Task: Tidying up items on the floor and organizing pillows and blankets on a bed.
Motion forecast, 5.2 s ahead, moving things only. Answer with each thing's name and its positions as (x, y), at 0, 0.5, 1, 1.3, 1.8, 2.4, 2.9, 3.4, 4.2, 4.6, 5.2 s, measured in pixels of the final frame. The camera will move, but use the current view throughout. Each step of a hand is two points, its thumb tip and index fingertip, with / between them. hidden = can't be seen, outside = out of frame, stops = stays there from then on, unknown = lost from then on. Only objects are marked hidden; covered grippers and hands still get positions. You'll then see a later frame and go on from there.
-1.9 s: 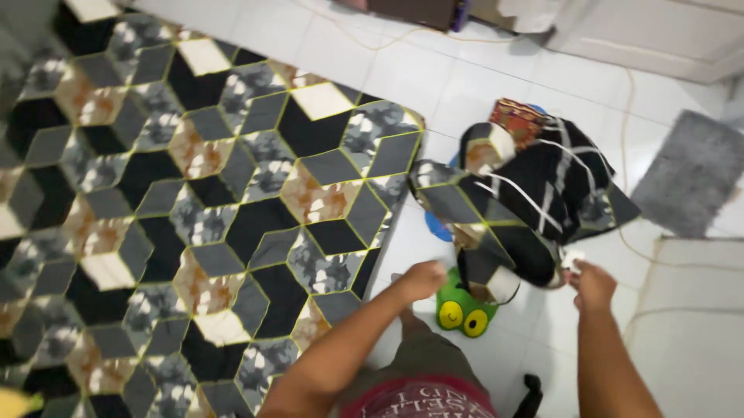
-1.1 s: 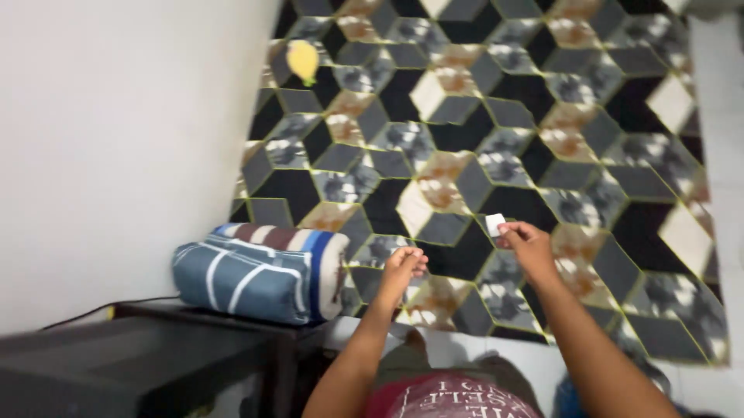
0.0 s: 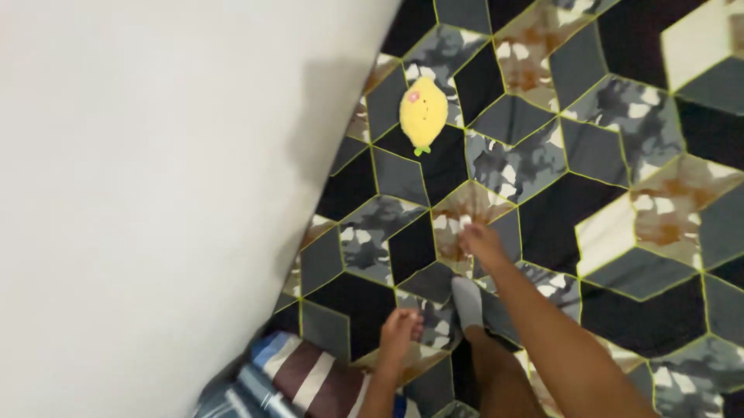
yellow lemon plush toy: (423, 113) (423, 110) (426, 224) outside outside outside outside outside stops
left hand: (414, 318)/(416, 318) (403, 381)/(408, 384) (407, 364)/(414, 364) outside outside outside outside outside outside unknown
right hand: (459, 232)/(458, 232) (417, 131)/(422, 138) (443, 251)/(438, 247) outside outside outside outside outside outside unknown

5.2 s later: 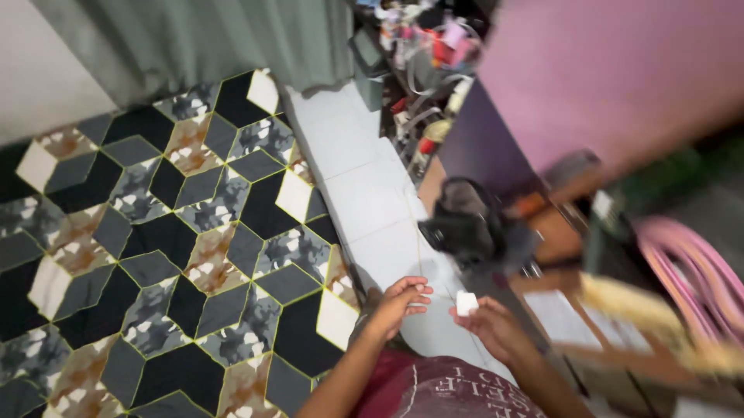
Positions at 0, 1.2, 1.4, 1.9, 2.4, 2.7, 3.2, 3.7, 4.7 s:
small white paper scrap: (466, 303) (360, 61) (372, 67) hidden hidden hidden hidden hidden hidden
left hand: (418, 290)/(424, 285) (320, 128)/(324, 131) (329, 134)/(333, 136) (324, 126)/(327, 128) (258, 144)/(263, 145) (226, 219)/(225, 214) (299, 313)/(288, 307) (357, 417)/(341, 412) outside
right hand: (474, 308)/(473, 304) (365, 61)/(364, 59) (374, 66)/(372, 65) (357, 65)/(355, 60) (272, 115)/(268, 120) (243, 167)/(240, 177) (264, 246)/(269, 258) (295, 350)/(304, 356) outside

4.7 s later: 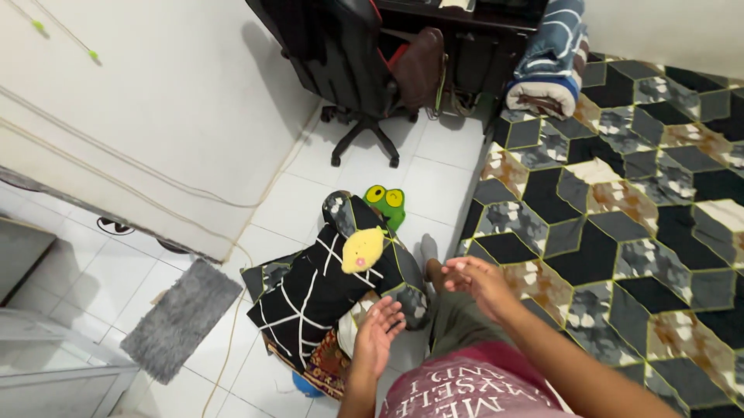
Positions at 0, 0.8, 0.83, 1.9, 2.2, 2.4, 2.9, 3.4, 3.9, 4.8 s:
folded blue-grey blanket with white lines: (552, 41) (552, 41) (552, 41) (552, 41) (560, 35) (552, 43) (550, 41) (557, 82) (465, 172) (345, 277)
left hand: (374, 311)/(388, 299) (412, 131)/(419, 134) (415, 127)/(422, 130) (521, 56)/(522, 67) (511, 84)/(512, 92) (495, 98)/(496, 105) (501, 81)/(500, 88) (495, 76)/(490, 92) (503, 143)/(487, 148) (374, 231)/(370, 255)
right hand: (462, 264)/(449, 263) (473, 105)/(466, 111) (477, 102)/(469, 108) (562, 53)/(570, 66) (560, 32)/(581, 44) (554, 49)/(583, 55) (561, 45)/(567, 54) (562, 45)/(568, 57) (459, 131)/(458, 152) (348, 231)/(323, 244)

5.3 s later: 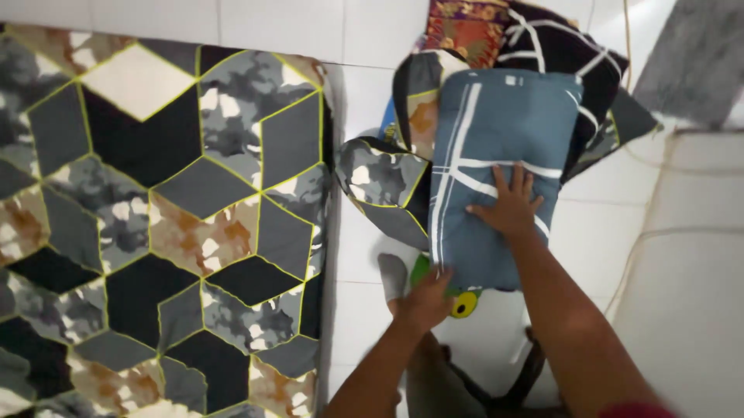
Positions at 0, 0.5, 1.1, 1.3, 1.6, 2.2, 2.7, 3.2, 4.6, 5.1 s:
folded blue-grey blanket with white lines: (502, 180) (484, 208) stops
brown, cream and blue striped blanket: outside outside outside outside outside outside (169, 397) (222, 334) outside outside
left hand: (451, 302)/(449, 269) (323, 358)/(320, 347) outside outside outside outside outside (258, 412)/(264, 400) outside outside
right hand: (466, 212)/(494, 166) (318, 309)/(308, 284) outside outside outside outside outside (288, 298)/(295, 277) (239, 397)/(225, 389) (252, 378)/(245, 357)

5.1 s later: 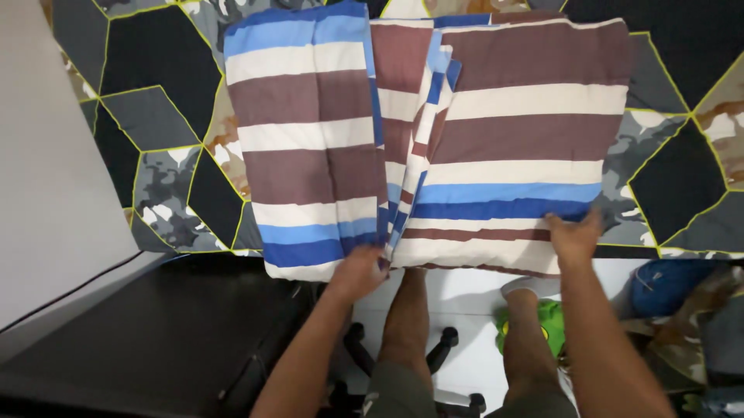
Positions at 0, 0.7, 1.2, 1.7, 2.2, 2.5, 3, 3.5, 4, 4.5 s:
brown, cream and blue striped blanket: (424, 145) (421, 138) (423, 149) (537, 169) (556, 164) (576, 160) outside outside outside outside
left hand: (380, 262)/(380, 244) (397, 201)/(398, 170) (287, 205)/(267, 197) (618, 258)/(604, 228) (454, 209)/(430, 191) (432, 223)/(445, 226) (571, 365)/(560, 343) outside outside outside
right hand: (546, 215)/(576, 200) (412, 134)/(419, 110) (372, 199)/(387, 164) (550, 187)/(542, 182) (592, 209)/(574, 206) (576, 220)/(553, 222) outside/(710, 400) outside outside outside

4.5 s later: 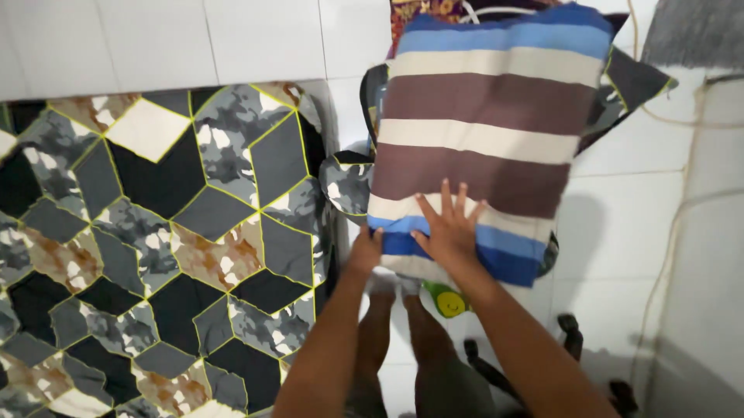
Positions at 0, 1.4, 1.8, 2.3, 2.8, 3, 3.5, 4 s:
left hand: (385, 229)/(375, 219) (31, 331)/(48, 307) outside unknown
right hand: (414, 237)/(422, 196) (318, 147)/(320, 141) outside unknown

